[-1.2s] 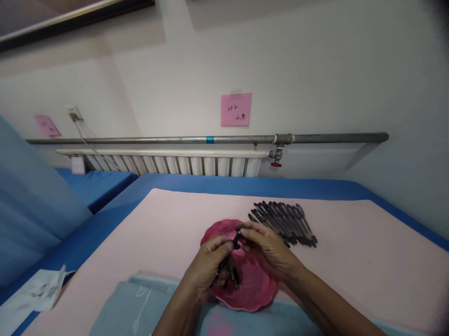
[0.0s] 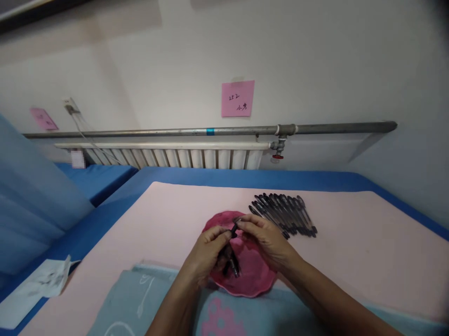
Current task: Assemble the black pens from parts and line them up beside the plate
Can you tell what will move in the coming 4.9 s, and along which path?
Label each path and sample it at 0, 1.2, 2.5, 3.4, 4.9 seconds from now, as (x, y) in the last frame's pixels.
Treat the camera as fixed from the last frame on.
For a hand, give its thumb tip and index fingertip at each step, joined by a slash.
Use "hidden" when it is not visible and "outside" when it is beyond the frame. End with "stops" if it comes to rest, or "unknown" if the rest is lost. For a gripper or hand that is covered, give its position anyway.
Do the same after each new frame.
black pen: (229, 240) (227, 236) (266, 211) (268, 225) (268, 225)
thin ink refill: hidden hidden (242, 253) (242, 253) (256, 210)
left hand: (234, 230)/(230, 239) (222, 226)/(219, 237) (217, 219)/(224, 225) (224, 236)/(226, 240) (234, 234)/(239, 242)
right hand: (237, 222)/(236, 223) (237, 250)/(228, 246) (265, 208)/(258, 204) (245, 238)/(241, 243) (252, 211)/(254, 213)

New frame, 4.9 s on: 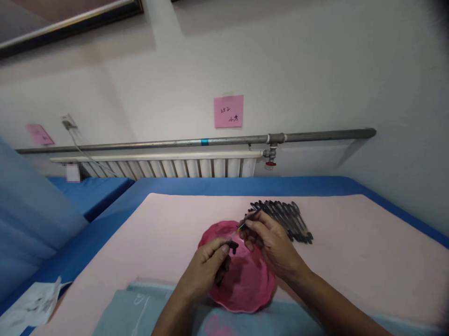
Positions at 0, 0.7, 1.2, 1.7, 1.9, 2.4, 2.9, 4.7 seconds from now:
black pen with clear barrel: (226, 246) (211, 243) (201, 246) (200, 246) (201, 244) (212, 253) (223, 257) (211, 247)
thin ink refill: (247, 221) (208, 215) (199, 221) (199, 222) (201, 223) (216, 230) hidden hidden
black rubber pen grip: (220, 279) (220, 279) (220, 279) (220, 274) (227, 244) (237, 223) (232, 230) (208, 230)
left hand: (229, 245)/(235, 253) (209, 229)/(213, 233) (204, 226)/(208, 226) (203, 226)/(207, 227) (205, 227)/(209, 231) (217, 236)/(222, 239) (230, 247)/(234, 250) (217, 237)/(212, 238)
right hand: (246, 221)/(248, 222) (236, 237)/(232, 237) (223, 265)/(213, 267) (225, 272)/(219, 275) (229, 249)/(221, 250) (238, 222)/(238, 217) (234, 227)/(234, 222) unknown

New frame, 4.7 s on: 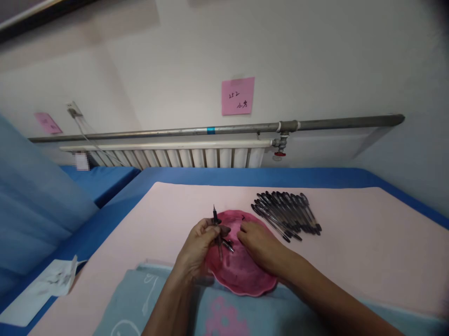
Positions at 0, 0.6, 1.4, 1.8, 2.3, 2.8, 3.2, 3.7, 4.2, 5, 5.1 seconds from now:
black pen with clear barrel: (218, 234) (214, 220) (215, 221) (217, 223) (216, 223) (215, 224) (212, 229) (216, 226) (227, 238) (223, 252) (223, 252)
black rubber pen grip: (215, 217) (196, 215) (198, 217) (200, 218) (199, 217) (199, 215) (202, 212) (219, 217) hidden hidden hidden
small black pen end plug: hidden (237, 224) (237, 225) (237, 228) (236, 231) (234, 235) (223, 247) hidden hidden hidden hidden
left hand: (225, 225)/(219, 226) (212, 214)/(204, 214) (214, 215)/(205, 216) (217, 216)/(207, 218) (215, 216)/(207, 219) (215, 216)/(208, 218) (213, 215)/(211, 214) (222, 221)/(225, 225) (232, 230)/(234, 238) (232, 238)/(233, 248) (233, 239)/(233, 249)

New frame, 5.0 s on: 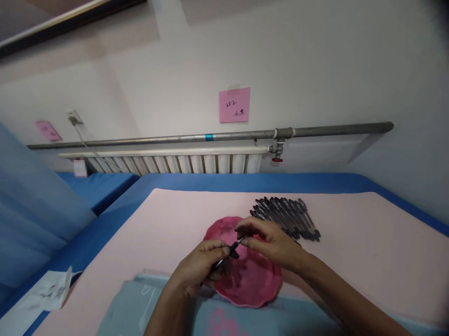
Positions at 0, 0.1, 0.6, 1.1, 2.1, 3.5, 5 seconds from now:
black pen with clear barrel: (222, 260) (222, 261) (222, 257) (222, 259) (226, 254) (222, 251) (219, 254)
left hand: (231, 246)/(232, 257) (231, 247)/(232, 258) (231, 240)/(231, 250) (233, 239)/(232, 250) (236, 239)/(233, 249) (230, 234)/(228, 242) (221, 228)/(226, 241)
right hand: (244, 239)/(236, 232) (242, 240)/(235, 233) (236, 234)/(236, 235) (236, 231)/(236, 233) (237, 229)/(235, 231) (243, 230)/(233, 220) (239, 241)/(223, 235)

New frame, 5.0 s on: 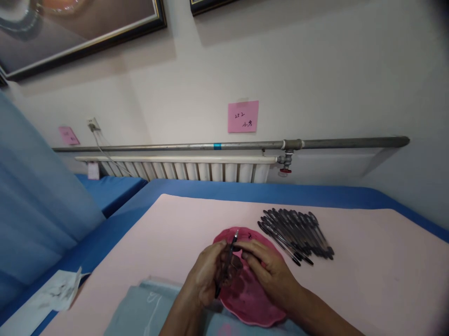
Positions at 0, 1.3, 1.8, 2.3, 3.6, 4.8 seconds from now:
black pen with clear barrel: (226, 265) (213, 248) (209, 245) (207, 245) (206, 242) (279, 299)
clear and black pen cap: hidden (229, 261) (229, 261) (229, 261) (229, 261) (316, 264)
left hand: (228, 237)/(233, 252) (215, 234)/(218, 233) (211, 231)/(211, 232) (206, 230)/(208, 228) (208, 229)/(208, 222) (297, 279)/(295, 289)
right hand: (247, 253)/(231, 245) (231, 293)/(212, 285) (239, 275)/(225, 272) unknown

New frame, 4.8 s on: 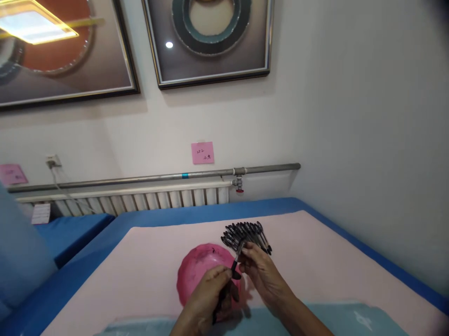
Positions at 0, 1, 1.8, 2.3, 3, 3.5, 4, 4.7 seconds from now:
black pen with clear barrel: (226, 287) (243, 270) (267, 270) (265, 271) (247, 268) (249, 279) stops
pink plastic plate: (208, 278) (208, 278) (191, 281) (189, 274) stops
clear and black pen cap: (239, 250) (251, 249) hidden hidden hidden hidden hidden hidden
right hand: (242, 248)/(244, 246) (252, 254)/(245, 250) (264, 252)/(255, 252) (261, 253)/(251, 249) (249, 262)/(242, 258) (252, 258)/(249, 261) (269, 261)/(268, 262) (305, 304)/(297, 301)

